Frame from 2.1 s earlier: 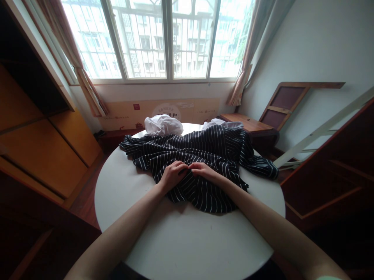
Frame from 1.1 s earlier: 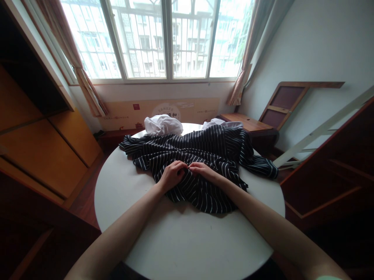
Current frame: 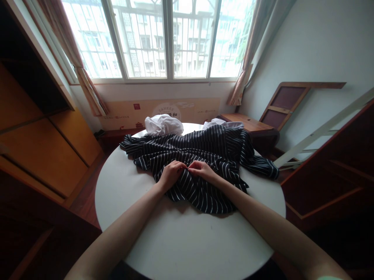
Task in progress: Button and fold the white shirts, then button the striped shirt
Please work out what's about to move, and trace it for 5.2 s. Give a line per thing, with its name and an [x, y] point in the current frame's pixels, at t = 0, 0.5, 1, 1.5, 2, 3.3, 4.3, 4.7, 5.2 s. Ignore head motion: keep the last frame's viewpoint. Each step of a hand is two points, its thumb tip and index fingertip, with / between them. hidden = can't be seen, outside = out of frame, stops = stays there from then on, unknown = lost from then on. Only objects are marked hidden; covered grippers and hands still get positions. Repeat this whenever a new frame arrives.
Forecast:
black shirt with white stripes: [198, 157] [198, 157] [198, 157] [198, 155] [193, 160] [191, 191] [197, 208] [197, 210] [196, 205]
left hand: [183, 168]/[187, 169] [182, 168]/[186, 169] [182, 168]/[185, 169] [182, 168]/[187, 167] [155, 153]/[147, 144] [157, 155]/[155, 156] unknown
right hand: [188, 171]/[189, 170] [188, 170]/[188, 170] [189, 170]/[188, 169] [193, 165]/[190, 163] [202, 159]/[204, 154] [199, 158]/[199, 159] [185, 179]/[184, 170] [186, 178]/[189, 167] [201, 162]/[204, 160]

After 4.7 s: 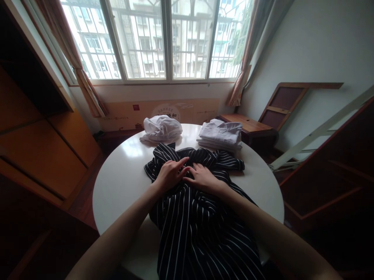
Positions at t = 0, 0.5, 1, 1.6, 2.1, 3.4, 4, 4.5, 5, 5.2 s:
left hand: [186, 168]/[187, 160] [171, 168]/[172, 166] [174, 171]/[180, 166] [177, 173]/[185, 172] [179, 169]/[182, 166] [183, 169]/[182, 169] [186, 171]/[184, 171] stops
right hand: [184, 179]/[188, 168] [199, 163]/[202, 161] [193, 173]/[188, 174] [189, 170]/[183, 166] [190, 167]/[193, 172] [191, 172]/[191, 172] [191, 170]/[191, 171] [188, 169]/[189, 170] [191, 171]/[188, 169] [191, 171]/[187, 170]

